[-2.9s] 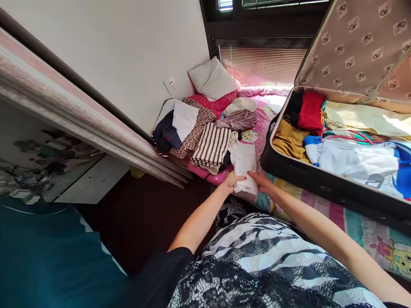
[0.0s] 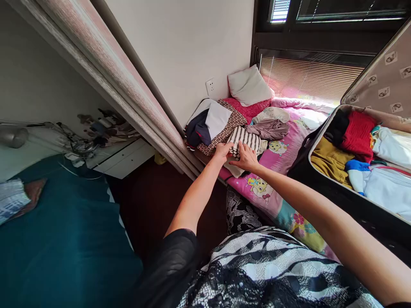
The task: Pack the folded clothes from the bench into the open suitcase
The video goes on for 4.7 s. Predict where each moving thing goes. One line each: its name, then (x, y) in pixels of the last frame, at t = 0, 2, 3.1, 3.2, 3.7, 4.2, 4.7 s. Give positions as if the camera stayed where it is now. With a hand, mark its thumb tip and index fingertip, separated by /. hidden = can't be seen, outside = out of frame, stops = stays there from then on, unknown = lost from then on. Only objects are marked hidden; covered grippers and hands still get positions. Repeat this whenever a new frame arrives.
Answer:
brown and white striped garment: (243, 142) (360, 176) (363, 175) (362, 175) (366, 176) (372, 176) (376, 176)
left hand: (236, 143)/(231, 145) (325, 152)/(332, 140) (346, 181)/(358, 169) (347, 180)/(358, 169) (344, 171)/(349, 164) (334, 176)/(345, 169) (330, 157)/(333, 159)

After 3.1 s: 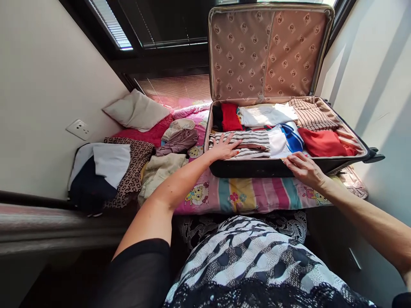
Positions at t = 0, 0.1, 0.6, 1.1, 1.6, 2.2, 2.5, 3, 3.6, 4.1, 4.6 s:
left hand: (238, 153)/(241, 141) (238, 152)/(241, 141) (233, 148)/(234, 141) (231, 154)/(235, 145) (216, 145)/(219, 144) (183, 171)/(185, 170) (190, 178)/(192, 178) (194, 179)/(196, 180) (194, 181)/(196, 183) (199, 182)/(200, 184) (201, 181)/(202, 183)
right hand: (290, 165)/(280, 166) (289, 166)/(279, 166) (286, 166)/(279, 162) (258, 157)/(256, 164) (269, 154)/(265, 152) (274, 158)/(271, 160) (281, 170)/(274, 177) (271, 162)/(267, 148) (274, 159)/(271, 154) (275, 156)/(274, 162) (276, 158)/(273, 165)

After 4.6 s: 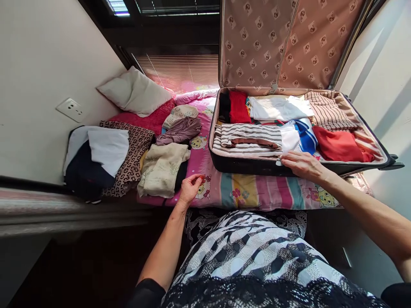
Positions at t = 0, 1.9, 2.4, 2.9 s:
cream blouse: (163, 169) (145, 163) (119, 143) (155, 163)
left hand: (204, 176)/(205, 177) (142, 168)/(140, 164) (65, 146)/(49, 145) (177, 184)/(172, 181)
right hand: (288, 159)/(282, 166) (139, 139)/(139, 141) (111, 77)/(117, 75) (188, 181)/(185, 174)

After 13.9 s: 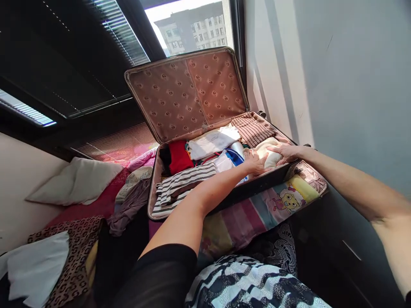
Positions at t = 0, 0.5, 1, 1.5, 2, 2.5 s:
mauve garment: (130, 205) (130, 205) (130, 205) (130, 205) (130, 201) (113, 203)

